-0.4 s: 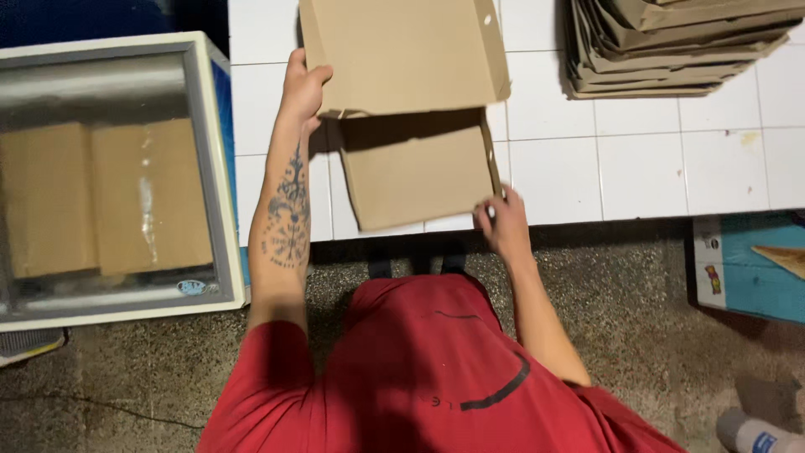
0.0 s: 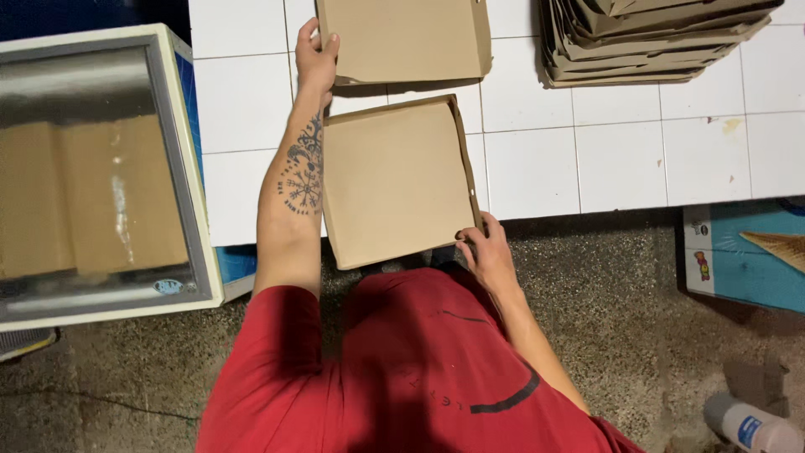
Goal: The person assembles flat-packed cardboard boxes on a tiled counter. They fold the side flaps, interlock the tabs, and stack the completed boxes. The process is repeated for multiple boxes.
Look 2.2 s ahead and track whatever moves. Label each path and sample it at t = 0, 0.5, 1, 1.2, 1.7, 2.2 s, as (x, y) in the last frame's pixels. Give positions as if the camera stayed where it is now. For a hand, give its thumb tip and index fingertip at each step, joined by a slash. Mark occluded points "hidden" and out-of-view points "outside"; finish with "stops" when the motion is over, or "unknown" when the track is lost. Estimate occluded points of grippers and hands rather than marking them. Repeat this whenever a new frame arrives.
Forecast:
brown cardboard box tray: (404, 28) (462, 86) hidden hidden hidden hidden
brown cardboard box tray: (399, 182) (387, 167) (383, 164) (378, 169) (388, 177) (388, 171)
left hand: (333, 36)/(316, 20) (442, 234)/(437, 216) (434, 228)/(437, 224) (433, 228)/(435, 224) (406, 231)/(410, 224) (323, 243)/(320, 236)
right hand: (459, 243)/(462, 236) (465, 227)/(459, 216) (467, 229)/(455, 221) (471, 235)/(458, 224) (475, 238)/(467, 224) (380, 238)/(377, 233)

